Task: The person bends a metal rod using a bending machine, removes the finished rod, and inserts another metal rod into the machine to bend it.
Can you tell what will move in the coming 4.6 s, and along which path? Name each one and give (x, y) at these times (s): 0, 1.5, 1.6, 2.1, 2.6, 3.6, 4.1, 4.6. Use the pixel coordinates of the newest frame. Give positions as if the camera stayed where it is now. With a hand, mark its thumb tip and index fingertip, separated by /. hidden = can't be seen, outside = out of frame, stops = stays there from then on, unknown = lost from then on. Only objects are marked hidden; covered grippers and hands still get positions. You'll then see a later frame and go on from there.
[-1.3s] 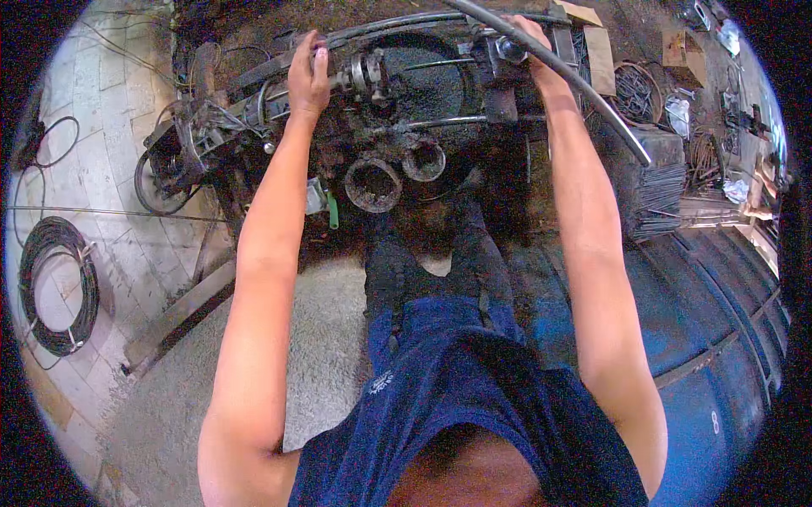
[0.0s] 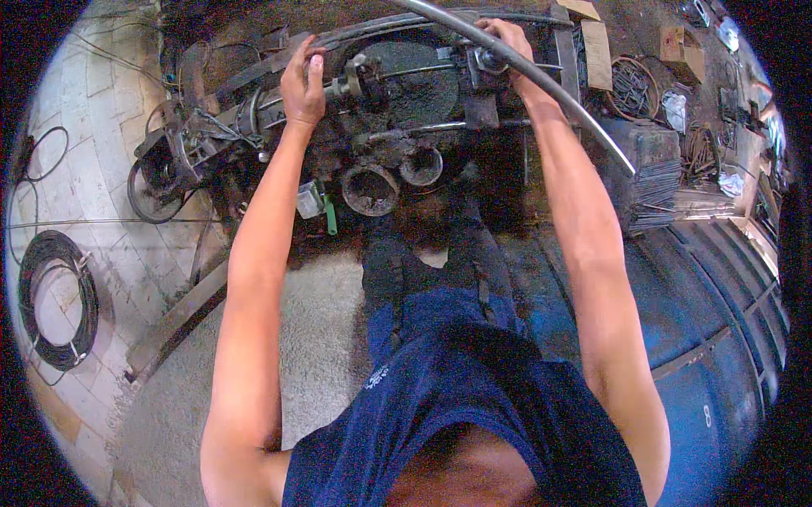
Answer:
long steel vise handle bar: (518, 61) (504, 56) (502, 55) (502, 56) (501, 56) (508, 60) (516, 54) (508, 37)
left hand: (319, 55)/(312, 36) (324, 60)/(315, 39) (321, 60)/(312, 39) (324, 59)/(315, 40) (321, 60)/(314, 39) (321, 60)/(314, 40) (322, 52)/(312, 34) (312, 50)/(295, 37)
right hand: (480, 33)/(475, 29) (480, 40)/(470, 33) (479, 38)/(469, 32) (484, 32)/(468, 33) (474, 39)/(479, 41) (480, 42)/(484, 43) (491, 36)/(489, 29) (474, 30)/(471, 23)

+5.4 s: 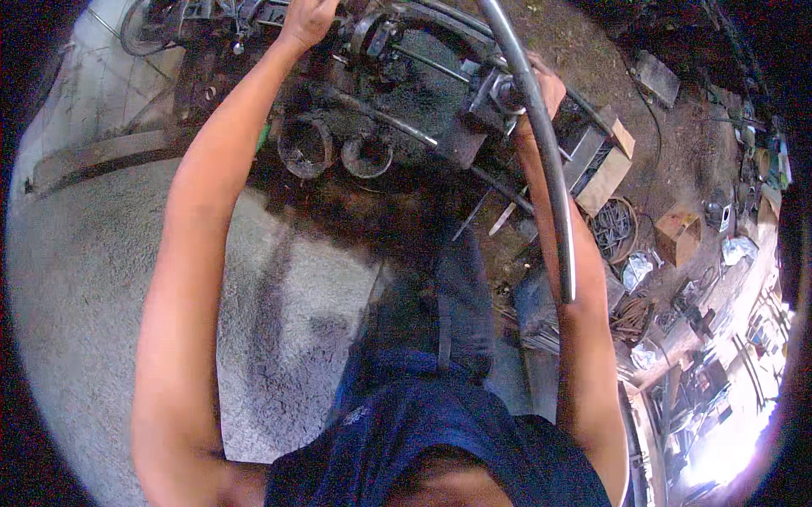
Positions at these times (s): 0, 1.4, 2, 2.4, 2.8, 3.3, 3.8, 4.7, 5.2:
long steel vise handle bar: (529, 91) (522, 86) (529, 84) (532, 87) (561, 82) (561, 95) (549, 90) (537, 97) (542, 104)
left hand: outside outside outside outside outside (326, 77)/(331, 42) (274, 134)/(280, 112) (276, 146)/(270, 124) (274, 141)/(271, 124)
right hand: (526, 68)/(511, 55) (528, 82)/(508, 66) (528, 80)/(506, 62) (527, 75)/(514, 64) (577, 77)/(557, 100) (512, 133)/(584, 114) (499, 145)/(577, 119) (488, 162)/(560, 117) (490, 170)/(563, 128)

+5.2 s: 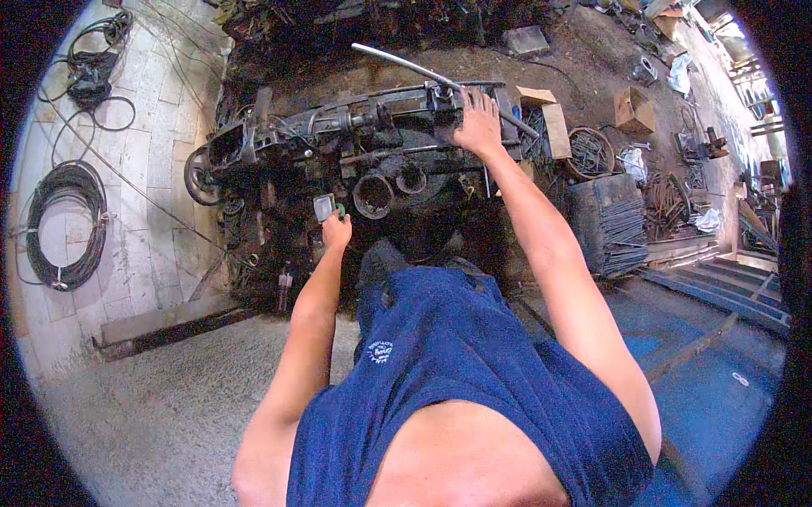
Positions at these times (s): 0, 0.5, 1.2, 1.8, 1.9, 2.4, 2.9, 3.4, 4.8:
right hand: (462, 127)/(467, 86) (460, 128)/(464, 87) (460, 130)/(463, 83) (477, 125)/(464, 80) (481, 122)/(469, 81) (460, 111)/(472, 86) (433, 80)/(451, 81) (431, 81)/(448, 79) unknown

